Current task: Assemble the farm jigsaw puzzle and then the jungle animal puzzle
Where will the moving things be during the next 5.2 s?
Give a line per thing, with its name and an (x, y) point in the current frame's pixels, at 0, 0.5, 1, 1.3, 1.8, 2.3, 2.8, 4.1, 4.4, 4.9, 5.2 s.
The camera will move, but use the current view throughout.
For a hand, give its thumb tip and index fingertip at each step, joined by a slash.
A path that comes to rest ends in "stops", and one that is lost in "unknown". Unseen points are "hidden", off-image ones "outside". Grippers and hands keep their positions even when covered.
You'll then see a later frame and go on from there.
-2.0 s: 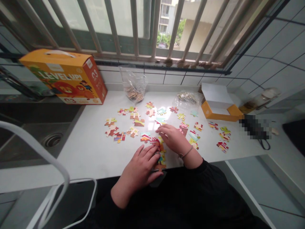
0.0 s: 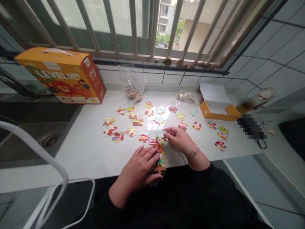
sky puzzle piece with red roof edge: (162, 135) (152, 158) (139, 153) (136, 152) (132, 151) (132, 151) (132, 151) (132, 151) (132, 151) (132, 151) (134, 149)
pale blue sky puzzle piece with red tip: (159, 120) (159, 120) (159, 120) (160, 121) (155, 132) stops
left hand: (160, 175)/(161, 157) (151, 160)/(155, 152) (140, 155)/(139, 147) (141, 156)/(141, 147) (160, 175)/(164, 161) (160, 175)/(162, 162) (154, 162)/(157, 151) (148, 139)/(150, 137) (148, 140)/(152, 139) (129, 142)/(130, 137) (135, 153)/(133, 147)
right hand: (163, 135)/(162, 133) (152, 154)/(151, 151) (165, 126)/(164, 124) (162, 124)/(159, 120) (161, 137)/(156, 138) (159, 146)/(155, 140) (160, 148)/(155, 140) stops

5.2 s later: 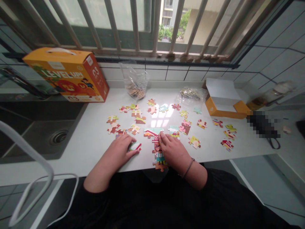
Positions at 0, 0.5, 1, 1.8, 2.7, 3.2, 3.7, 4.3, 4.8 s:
sky puzzle piece with red roof edge: (136, 147) (142, 134) (141, 132) (133, 128) stops
pale blue cloud puzzle piece: (164, 108) (164, 108) (164, 108) (164, 108) (162, 120) (162, 126) stops
green and blue farm puzzle piece: (174, 131) (174, 131) (174, 131) (174, 131) (174, 131) (174, 131) (174, 131) (178, 133) (179, 136)
farmer puzzle section: (159, 155) (159, 155) (159, 155) (163, 154) (155, 148) (158, 153) stops
left hand: (138, 150)/(135, 145) (144, 135)/(144, 131) (140, 136)/(144, 133) (168, 161)/(167, 141) (163, 149)/(158, 134) (164, 140)/(160, 128) (164, 140)/(161, 128) (161, 142)/(159, 129) (159, 143)/(158, 130)
right hand: (163, 146)/(158, 137) (163, 146)/(158, 137) (163, 147)/(157, 137) (172, 118)/(168, 113) (165, 123)/(164, 118) (163, 129)/(161, 124) (173, 130)/(172, 126) (174, 133)/(174, 130) (200, 114)/(198, 114)

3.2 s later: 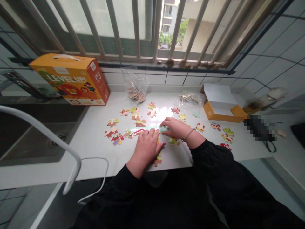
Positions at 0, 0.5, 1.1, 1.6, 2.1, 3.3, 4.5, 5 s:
small turquoise sky puzzle piece: (196, 114) (196, 114) (196, 114) (196, 114) (195, 116) (172, 129) stops
green and blue farm puzzle piece: (174, 141) (174, 141) (176, 136) (178, 139) (178, 139) (178, 139) (181, 140) (179, 136)
left hand: (164, 143)/(160, 131) (164, 143)/(161, 131) (161, 145)/(159, 133) (159, 145)/(158, 133) (159, 146)/(157, 133) (169, 146)/(168, 134) (170, 149)/(169, 136) (170, 149)/(169, 135)
right hand: (163, 132)/(161, 127) (173, 133)/(172, 129) (173, 136)/(173, 133) (199, 117)/(197, 117) (197, 119)/(195, 113) (173, 134)/(171, 129) (180, 147)/(176, 133) (179, 143)/(173, 132)

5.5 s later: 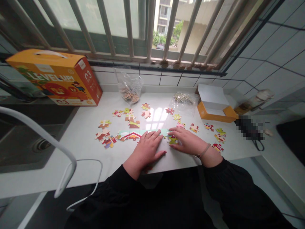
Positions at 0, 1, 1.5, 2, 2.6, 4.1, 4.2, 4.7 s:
small turquoise sky puzzle piece: (164, 132) (164, 132) (159, 132) stops
left hand: (164, 151)/(163, 137) (164, 151)/(162, 136) (162, 147)/(159, 135) (162, 148)/(158, 135) (133, 143)/(129, 135) (119, 137)/(126, 129) (119, 137)/(125, 130) (124, 137)/(127, 130)
right hand: (172, 145)/(167, 136) (168, 145)/(166, 134) (163, 145)/(159, 134) stops

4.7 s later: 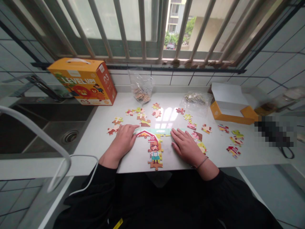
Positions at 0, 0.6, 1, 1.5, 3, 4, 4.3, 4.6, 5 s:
red and yellow barn gable puzzle piece: (145, 134) (146, 134) (147, 129) (147, 123) (143, 125) stops
sky puzzle piece with red roof edge: (138, 133) hidden hidden hidden (135, 124) stops
pale blue sky puzzle piece with red tip: (152, 130) (152, 130) (153, 126) (153, 120) (150, 121) stops
pale blue cloud puzzle piece: (161, 132) (161, 132) (160, 127) (160, 120) (159, 123) stops
small turquoise sky puzzle piece: (168, 132) (168, 132) (167, 127) (168, 120) stops
farmer puzzle section: (155, 153) (155, 153) (155, 145) (155, 137) (160, 138) stops
yellow-green and peach puzzle piece: (203, 147) (203, 147) hidden hidden (177, 145) stops
yellow, red and cream puzzle piece: (206, 128) (206, 128) (206, 128) (206, 128) (206, 128) (207, 135) (206, 141) (203, 149) (204, 153)
left hand: (136, 134)/(139, 127) (141, 138)/(143, 134) (148, 138)/(144, 127) (147, 130)/(144, 120) (158, 149)/(158, 138) stops
right hand: (173, 143)/(169, 133) (173, 143)/(169, 133) (172, 138)/(169, 127) (175, 127)/(173, 117) (185, 148)/(180, 144) (206, 137)/(205, 135) (203, 144)/(205, 143) (203, 156)/(198, 152) (200, 154)/(205, 151)

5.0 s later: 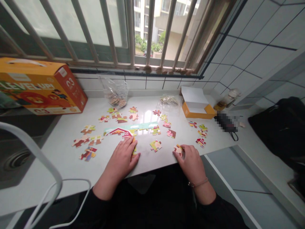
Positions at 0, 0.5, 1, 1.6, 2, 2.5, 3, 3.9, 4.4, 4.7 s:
yellow-green and peach puzzle piece: (156, 146) (156, 146) (146, 144) (146, 145) (146, 147) (146, 146) (146, 145) hidden hidden hidden
yellow, red and cream puzzle piece: (178, 149) (172, 148) (167, 148) (165, 147) (161, 145) (160, 142) (158, 137) stops
left hand: (137, 153)/(137, 143) (145, 158)/(151, 149) (149, 154)/(148, 152) (147, 153)/(147, 151) (147, 153)/(147, 153) (149, 155)/(150, 151) stops
right hand: (176, 151)/(179, 147) (174, 151)/(174, 145) (169, 153)/(169, 144) (162, 153)/(168, 142) (165, 151)/(164, 137) (164, 147)/(162, 137) (162, 140)/(159, 136) (161, 142)/(156, 139) (162, 142)/(156, 139) (165, 140)/(161, 137)

